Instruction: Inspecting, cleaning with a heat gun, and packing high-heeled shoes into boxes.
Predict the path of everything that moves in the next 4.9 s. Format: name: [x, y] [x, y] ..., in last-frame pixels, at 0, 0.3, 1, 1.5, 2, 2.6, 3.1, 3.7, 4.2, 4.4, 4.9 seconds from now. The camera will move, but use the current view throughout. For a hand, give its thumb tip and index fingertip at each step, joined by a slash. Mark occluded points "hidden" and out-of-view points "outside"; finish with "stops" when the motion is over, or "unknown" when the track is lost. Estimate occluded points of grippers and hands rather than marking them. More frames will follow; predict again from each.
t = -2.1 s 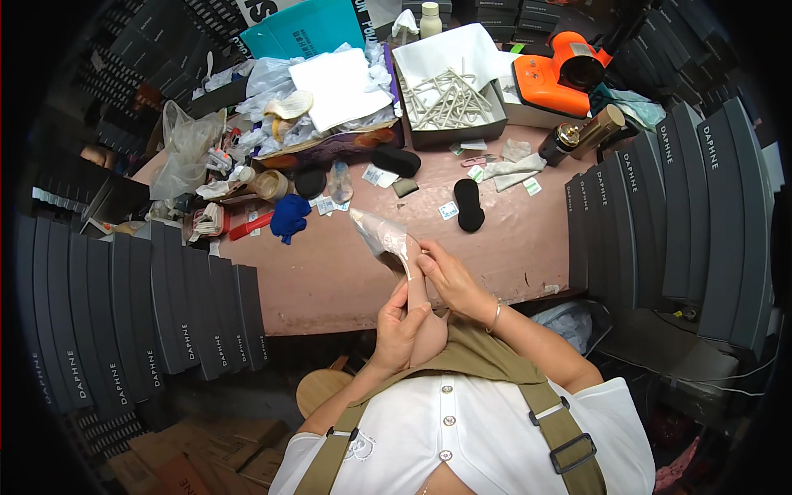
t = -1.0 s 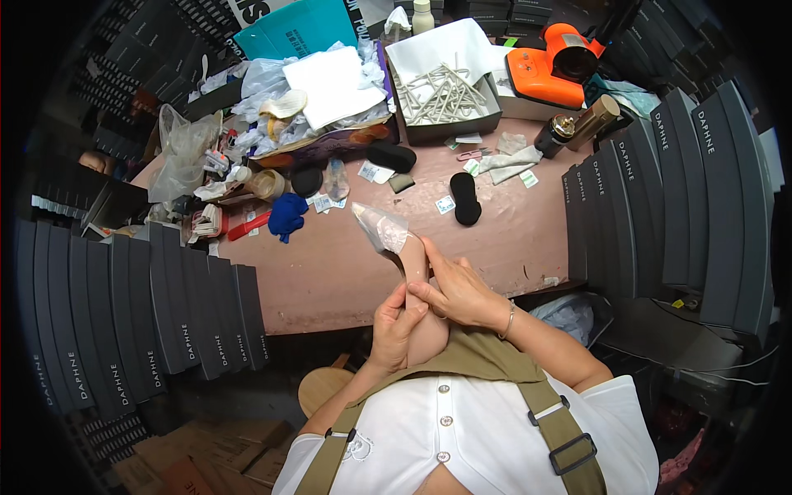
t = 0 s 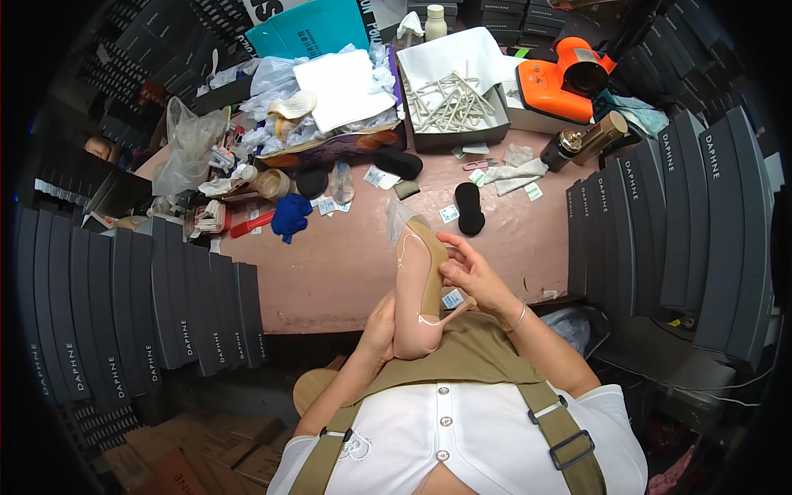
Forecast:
nude high-heeled shoe with wrapped toe: [416, 282] [402, 269] [388, 277] [344, 295] [292, 301] [312, 283] [354, 255] [353, 276] [330, 299] [323, 298] [312, 308]
white cloth glove: [516, 176] [516, 176] [516, 176] [516, 176] [516, 176] [516, 176] [529, 191] [382, 252] [378, 282] [392, 305] [369, 299]
left hand: [402, 286]/[420, 278] [389, 277]/[411, 270] [380, 285]/[391, 262] [339, 294]/[350, 281] [287, 287]/[303, 281] [311, 270]/[323, 260] [352, 244]/[372, 236] [350, 261]/[373, 254] [326, 295]/[350, 280] [336, 300]/[351, 287] [305, 298]/[331, 287]
right hand: [442, 263]/[437, 238] [450, 262]/[440, 235] [428, 281]/[416, 256] [385, 243]/[379, 239] [334, 278]/[336, 276] [544, 187]/[543, 191] [546, 179]/[552, 184] [390, 249]/[381, 234] [351, 337]/[330, 324] [326, 328]/[314, 320] [355, 317]/[349, 312]

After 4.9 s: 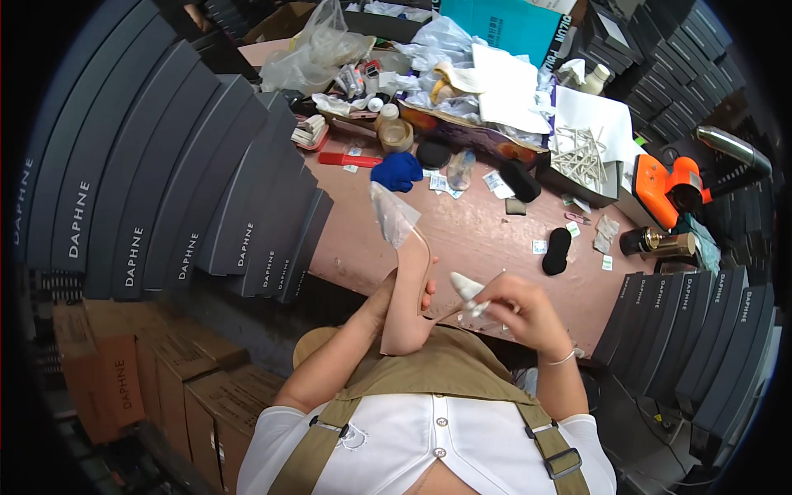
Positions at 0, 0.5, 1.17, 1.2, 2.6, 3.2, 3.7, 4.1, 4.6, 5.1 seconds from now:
nude high-heeled shoe with wrapped toe: [410, 275] [393, 282] [319, 365] [311, 368] [201, 416] [164, 383] [155, 357] [143, 330] [133, 310] [114, 295]
white cloth glove: [470, 292] [538, 245] stops
left hand: [414, 263]/[434, 263] [402, 274]/[414, 274] [331, 357]/[337, 351] [324, 361]/[329, 355] [193, 420]/[200, 416] [156, 387]/[162, 384] [147, 358]/[151, 352] [139, 327]/[147, 320] [124, 304]/[130, 296] [111, 291]/[115, 291]
right hand: [483, 307]/[479, 300] [501, 259]/[499, 241] [461, 300]/[453, 284] [456, 304]/[448, 289] [360, 420]/[353, 408] [263, 408]/[259, 397] [179, 366]/[176, 355] [137, 323]/[133, 305] [115, 291]/[122, 292] [132, 275]/[139, 277]

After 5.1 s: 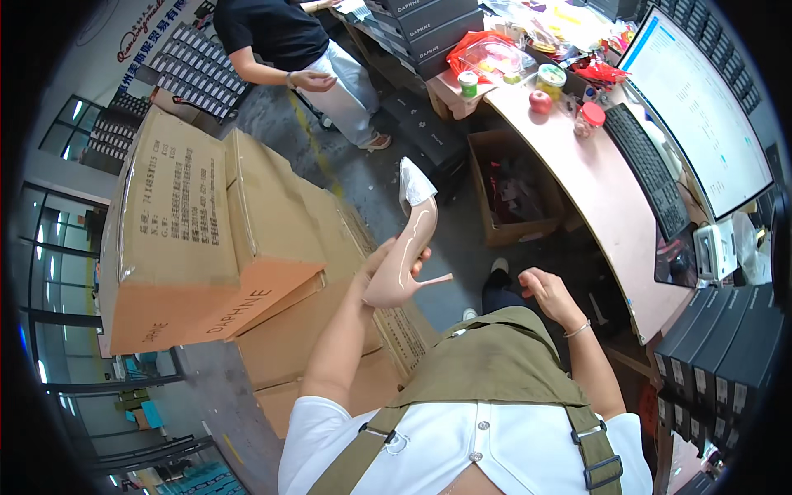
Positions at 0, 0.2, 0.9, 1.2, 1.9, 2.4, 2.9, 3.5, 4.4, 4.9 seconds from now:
nude high-heeled shoe with wrapped toe: [406, 245] [387, 203] [347, 133] [317, 102] outside hidden hidden hidden hidden hidden
left hand: [412, 236]/[419, 242] [391, 192]/[399, 199] [353, 135]/[363, 133] [326, 98]/[341, 92] [402, 163]/[402, 165] [443, 255]/[440, 255] [419, 235]/[411, 227] [521, 261]/[513, 250] [595, 452]/[601, 441] [597, 447]/[601, 434]
right hand: [526, 273]/[524, 279] [516, 243]/[517, 247] [496, 186]/[500, 189] [468, 180]/[474, 185] [475, 221]/[484, 223] [524, 355]/[522, 356] [400, 426]/[396, 421] [419, 422]/[418, 414] unknown

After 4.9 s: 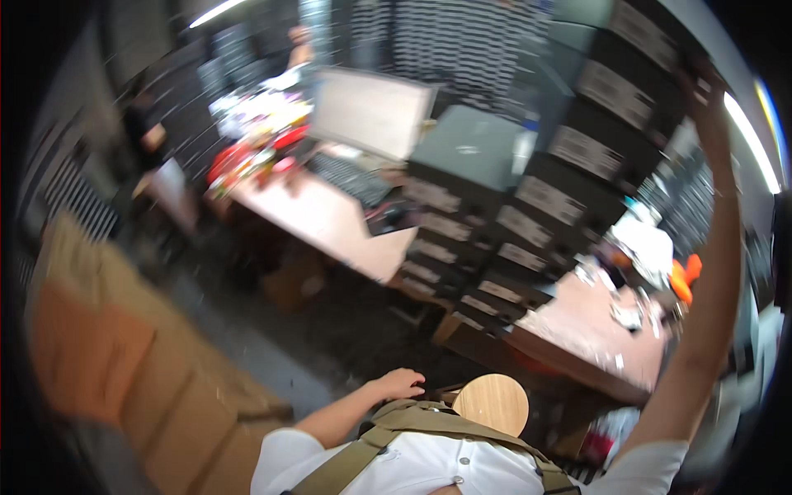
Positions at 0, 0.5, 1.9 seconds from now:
left hand: [422, 393]/[422, 381] [470, 446]/[464, 433] [521, 434]/[511, 422]
right hand: [683, 75]/[693, 57] [655, 48]/[652, 29] [731, 193]/[731, 181]

